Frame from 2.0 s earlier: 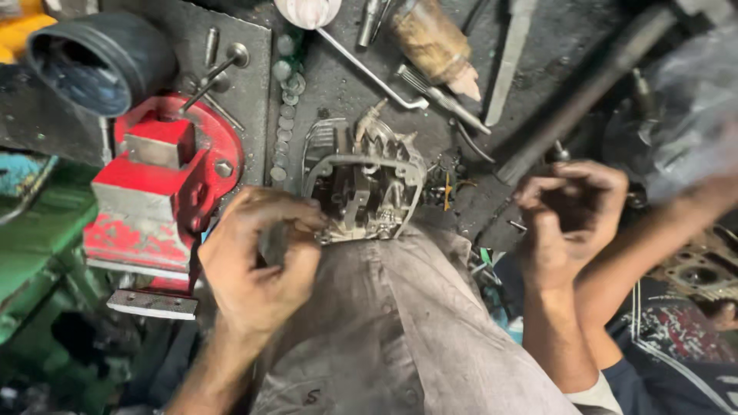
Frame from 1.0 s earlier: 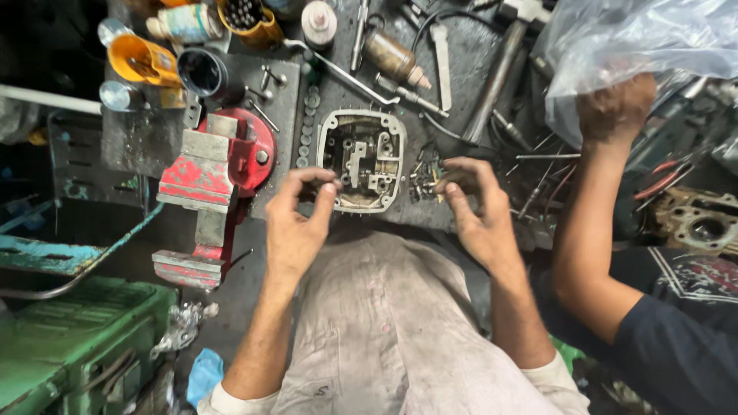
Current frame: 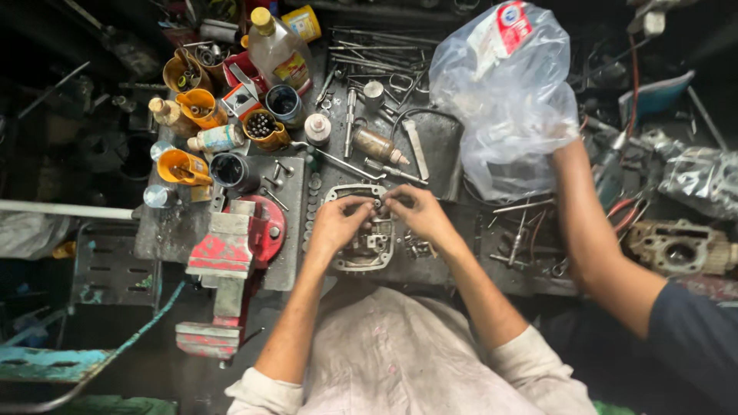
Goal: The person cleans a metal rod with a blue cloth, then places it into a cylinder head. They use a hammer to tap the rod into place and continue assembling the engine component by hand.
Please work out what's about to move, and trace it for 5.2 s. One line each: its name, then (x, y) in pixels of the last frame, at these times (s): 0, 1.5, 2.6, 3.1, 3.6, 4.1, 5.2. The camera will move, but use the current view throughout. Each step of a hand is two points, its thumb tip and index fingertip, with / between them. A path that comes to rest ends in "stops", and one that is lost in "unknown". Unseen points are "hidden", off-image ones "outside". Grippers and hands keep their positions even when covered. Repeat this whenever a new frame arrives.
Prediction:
small metal rod (valve guide): (378, 204) (377, 211) (377, 213) (377, 216) (372, 218) (372, 231) (378, 246)
left hand: (369, 206)/(371, 200) (370, 209)/(370, 204) (334, 207)/(335, 195) (325, 212)/(332, 194) (326, 212)/(333, 189) (363, 249)/(354, 229) (368, 252)/(366, 237)
right hand: (388, 204)/(385, 200) (382, 208)/(381, 205) (378, 220)/(376, 200) (376, 221)/(372, 205) (374, 211)/(365, 209) (384, 232)/(383, 222) (378, 257)/(395, 235)

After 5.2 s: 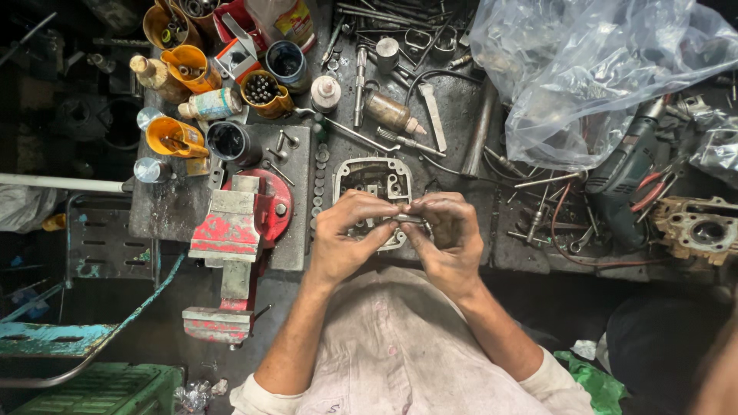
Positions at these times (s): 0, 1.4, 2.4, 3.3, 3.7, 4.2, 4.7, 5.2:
steel drift punch: (360, 85) (360, 85) (360, 85) (362, 93) (365, 58) (389, 167) (326, 154) (357, 137)
left hand: (395, 224)/(394, 208) (366, 182)/(382, 175) (327, 204)/(326, 201) (337, 216)/(326, 186) (255, 199)/(278, 189) (351, 188)/(371, 171) (307, 144)/(328, 138) (352, 131)/(371, 127)
right hand: (405, 230)/(427, 205) (434, 178)/(428, 163) (443, 164)/(436, 138) (356, 68)/(361, 67) (352, 44)/(372, 47) (397, 175)/(392, 154) (458, 187)/(447, 166) (456, 174)/(454, 136)

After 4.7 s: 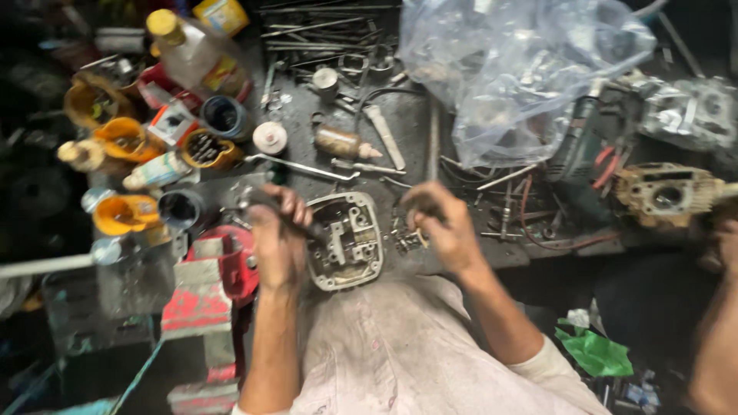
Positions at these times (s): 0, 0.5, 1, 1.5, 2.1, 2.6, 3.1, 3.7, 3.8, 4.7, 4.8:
steel hammer with dark handle: (435, 136) (435, 136) (434, 129) (438, 115) (460, 150) (431, 183) (420, 161) (413, 172) (411, 176) (402, 182) (410, 195)
steel drift punch: (280, 212) (310, 186) (326, 176) (340, 174) (341, 179) (345, 181) (345, 176) (343, 175) (344, 178) (346, 184) (346, 185)
left hand: (256, 211)/(278, 196) (301, 184)/(321, 173) (329, 175)/(342, 164) (342, 188)/(345, 169) (344, 199)/(348, 177) (337, 190)/(347, 178) (340, 186)/(348, 174) (342, 183)/(351, 175) (337, 186)/(350, 176) (341, 189)/(345, 177) (343, 190)/(341, 177)
right hand: (419, 217)/(404, 198) (415, 202)/(404, 167) (428, 130)/(451, 106) (419, 102)/(448, 78) (463, 165)/(450, 127) (421, 176)/(410, 149) (376, 125)/(375, 123) (371, 137)/(370, 127) (368, 149)/(370, 139) (360, 155)/(358, 129) (359, 164)/(360, 151)

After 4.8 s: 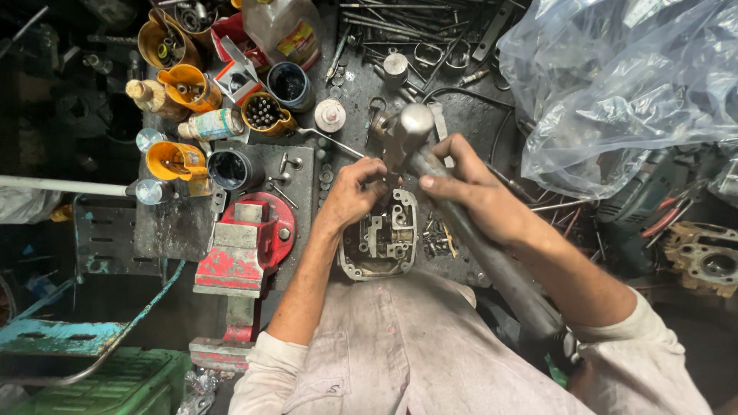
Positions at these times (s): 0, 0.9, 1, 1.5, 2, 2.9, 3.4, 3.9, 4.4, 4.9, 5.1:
steel hammer with dark handle: (467, 219) (486, 209) (529, 190) (469, 226) (615, 141) (560, 109) (537, 184) (462, 226) (649, 136) (488, 241) (613, 171)
left hand: (388, 189)/(389, 175) (385, 193)/(387, 176) (385, 191)/(386, 174) (389, 191)/(386, 181) (390, 199)/(383, 183) (387, 195)/(392, 183) (394, 204)/(380, 189) (390, 202)/(379, 185) (384, 198)/(384, 183) (391, 205)/(386, 184) (391, 204)/(381, 188)
right hand: (423, 177)/(425, 161) (447, 162)/(448, 149) (493, 154)/(499, 120) (427, 179)/(430, 162) (634, 115)/(623, 59) (544, 141)/(539, 77) (529, 167)/(504, 157) (428, 178)/(420, 175) (731, 111)/(656, 83) (450, 186)/(429, 194) (619, 151)/(560, 147)

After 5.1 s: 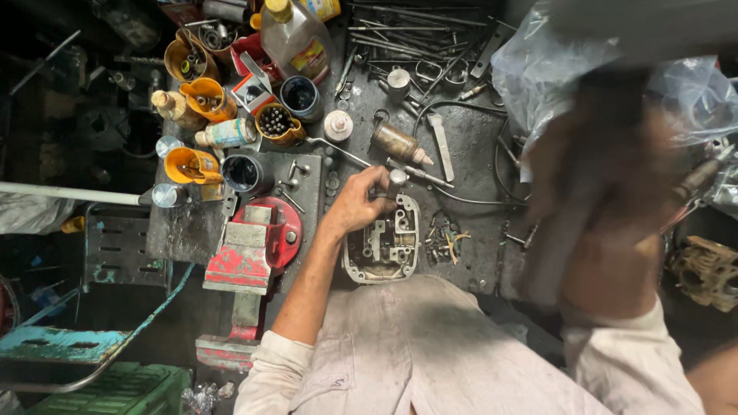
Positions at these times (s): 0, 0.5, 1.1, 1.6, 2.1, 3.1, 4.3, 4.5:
steel hammer with dark handle: (594, 150) (461, 221) (548, 125) (530, 185) (470, 235) (492, 221) (593, 158) (464, 234)
right hand: (596, 129)/(546, 131) (425, 174)/(423, 191) (512, 143)/(504, 131) (517, 148)/(488, 138) (435, 183)/(422, 192) (468, 167)/(455, 188) (555, 133)/(553, 143) (438, 186)/(438, 193)

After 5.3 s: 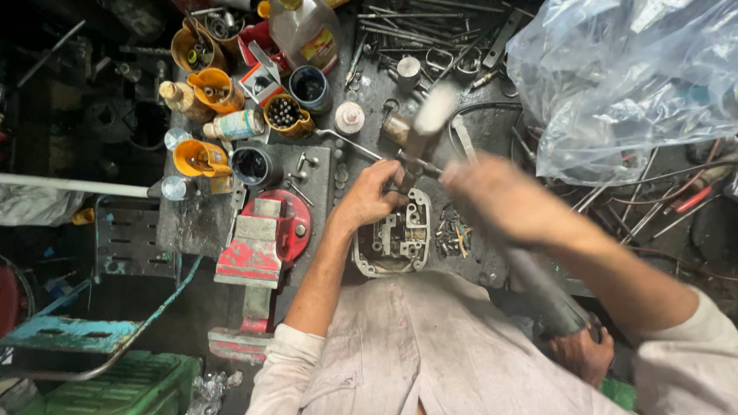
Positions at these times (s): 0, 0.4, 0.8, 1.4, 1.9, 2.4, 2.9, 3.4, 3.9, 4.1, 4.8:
steel hammer with dark handle: (490, 219) (538, 185) (499, 220) (513, 226) (499, 228) (488, 214) (596, 179) (502, 221) (483, 227) (488, 243) (490, 255)
steel drift punch: (406, 183) (411, 180) (410, 178) (359, 164) (361, 190) (403, 199) (408, 195) (404, 190) (404, 199) (404, 196) (402, 206)
left hand: (402, 200)/(395, 185) (396, 196)/(399, 182) (397, 198)/(401, 183) (377, 184)/(385, 175) (367, 200)/(376, 182) (393, 209)/(403, 190) (386, 207)/(408, 191) (398, 204)/(408, 194) (400, 209)/(410, 195) stops
right hand: (469, 188)/(457, 183) (539, 160)/(516, 167) (470, 170)/(464, 183) (486, 208)/(476, 199) (480, 214)/(477, 208) (466, 225)/(473, 223) (647, 191)/(611, 177) (478, 181)/(476, 205) (445, 202)/(450, 216) (459, 197)/(456, 218) (442, 214)/(443, 229)

